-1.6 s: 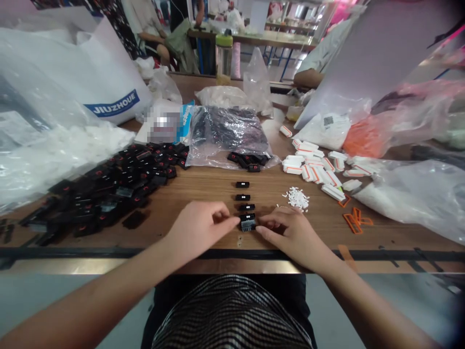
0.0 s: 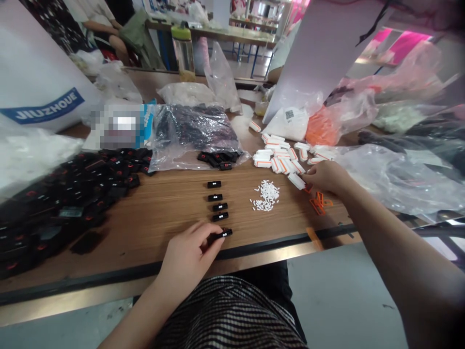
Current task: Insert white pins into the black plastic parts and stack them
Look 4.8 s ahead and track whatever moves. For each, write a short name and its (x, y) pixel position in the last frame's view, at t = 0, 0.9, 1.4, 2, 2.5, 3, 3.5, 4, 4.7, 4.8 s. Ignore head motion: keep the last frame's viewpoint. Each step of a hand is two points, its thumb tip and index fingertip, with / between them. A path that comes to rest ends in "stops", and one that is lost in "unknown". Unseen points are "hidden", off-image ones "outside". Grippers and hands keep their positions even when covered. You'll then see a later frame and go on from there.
black plastic part: (224, 234) (224, 234) (222, 234) (222, 234) (220, 234) (219, 234) (218, 233) (209, 232) stops
green-handled pick tool: hidden (338, 177) (255, 217) (253, 218) (257, 221) (254, 221) (252, 216) (252, 200) stops
left hand: (218, 239)/(221, 237) (219, 239)/(222, 236) (219, 239)/(221, 235) (219, 239)/(222, 235) (219, 240)/(221, 235) (219, 239)/(221, 235) (219, 239)/(222, 234) (213, 222)/(216, 216) (217, 221)/(220, 218) (217, 221)/(220, 218)
right hand: (300, 178)/(310, 185) (325, 172)/(321, 184) (255, 207)/(251, 218) (248, 211)/(246, 222) (254, 214)/(249, 225) (252, 215)/(248, 225) (251, 208)/(247, 221) (250, 190)/(248, 200) stops

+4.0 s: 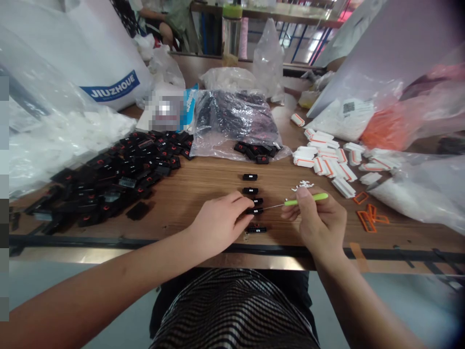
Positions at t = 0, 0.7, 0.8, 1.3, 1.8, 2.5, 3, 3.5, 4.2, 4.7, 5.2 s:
green-handled pick tool: (299, 201) (294, 201) (295, 202) (291, 203) (292, 204) (291, 204) (306, 195) (290, 189) (290, 190) (286, 193) (294, 194)
left hand: (248, 215)/(251, 210) (251, 215)/(254, 212) (251, 215)/(254, 212) (252, 215)/(254, 212) (252, 215)/(254, 211) (252, 215)/(254, 213) (252, 217)/(253, 213) (250, 205)/(253, 200) stops
right hand: (300, 190)/(292, 200) (295, 191)/(288, 201) (296, 191)/(289, 201) (284, 196)/(282, 207) (289, 196)/(283, 207) (289, 196)/(284, 207) (303, 185)/(295, 198) (288, 179)/(284, 191) (289, 180)/(284, 193) (279, 187)/(278, 199) (293, 185)/(287, 196)

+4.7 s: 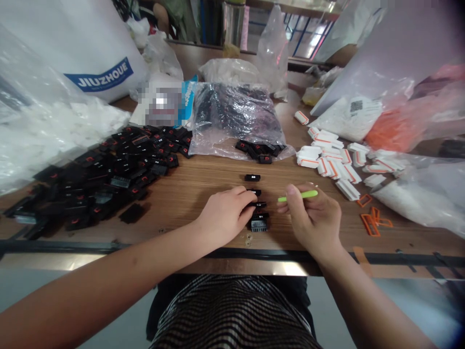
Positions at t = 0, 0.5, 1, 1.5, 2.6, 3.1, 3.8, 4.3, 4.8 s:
green-handled pick tool: (292, 197) (301, 199) (295, 198) (296, 199) (293, 181) (291, 182) (285, 185) (291, 185) (290, 184)
left hand: (252, 208)/(255, 205) (252, 208)/(255, 205) (252, 208)/(254, 206) (252, 209)/(254, 206) (250, 199)/(253, 191) stops
right hand: (286, 191)/(284, 203) (301, 189)/(293, 200) (290, 190)/(287, 202) (295, 190)/(288, 200) (293, 168)/(285, 182) (291, 170)/(283, 183) (279, 178)/(277, 190) (290, 174)/(285, 186) (287, 174)/(283, 186)

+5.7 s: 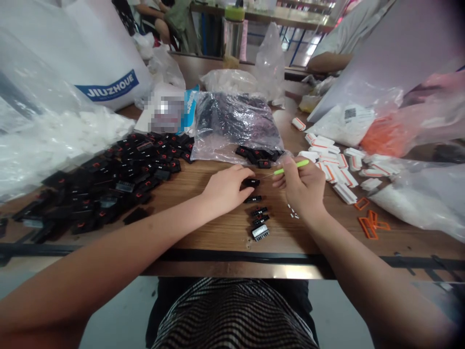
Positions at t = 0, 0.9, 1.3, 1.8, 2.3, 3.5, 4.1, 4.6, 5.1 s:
green-handled pick tool: (286, 169) (280, 171) (287, 170) (284, 171) (282, 170) hidden (365, 197) hidden hidden
black plastic part: hidden hidden hidden hidden hidden hidden (254, 159) (255, 198) (249, 211)
left hand: (250, 187)/(254, 179) (251, 185)/(253, 182) (250, 185)/(252, 182) (250, 185)/(253, 183) (250, 186)/(253, 183) (181, 177)/(189, 175) (253, 162)/(254, 162) (256, 201)/(258, 197) (261, 215)/(263, 212)
right hand: (287, 155)/(282, 169) (276, 160)/(273, 172) (287, 159)/(281, 171) (284, 160)/(278, 171) (277, 160)/(275, 172) unknown

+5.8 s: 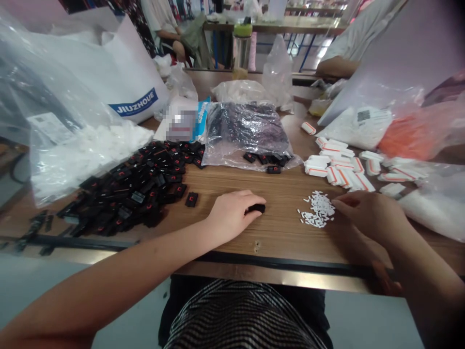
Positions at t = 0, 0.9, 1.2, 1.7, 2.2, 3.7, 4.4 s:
small white pin: hidden (270, 204) (262, 207) (262, 209) hidden hidden hidden
left hand: (259, 212)/(265, 205) (254, 215)/(259, 211) stops
right hand: (334, 204)/(337, 207) (277, 201)/(277, 205) (266, 206)/(266, 210) (267, 208)/(267, 213) (265, 209)/(266, 214) (266, 211)/(265, 217) (278, 202)/(278, 204)

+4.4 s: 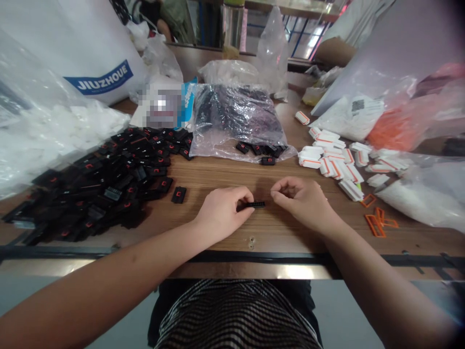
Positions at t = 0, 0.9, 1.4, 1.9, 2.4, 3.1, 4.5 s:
right hand: (273, 195)/(273, 197) (259, 206)/(260, 208) (264, 206)/(258, 204) (317, 183)/(314, 188) (322, 186)/(321, 191) (262, 206)/(264, 209) (260, 212)/(260, 217)

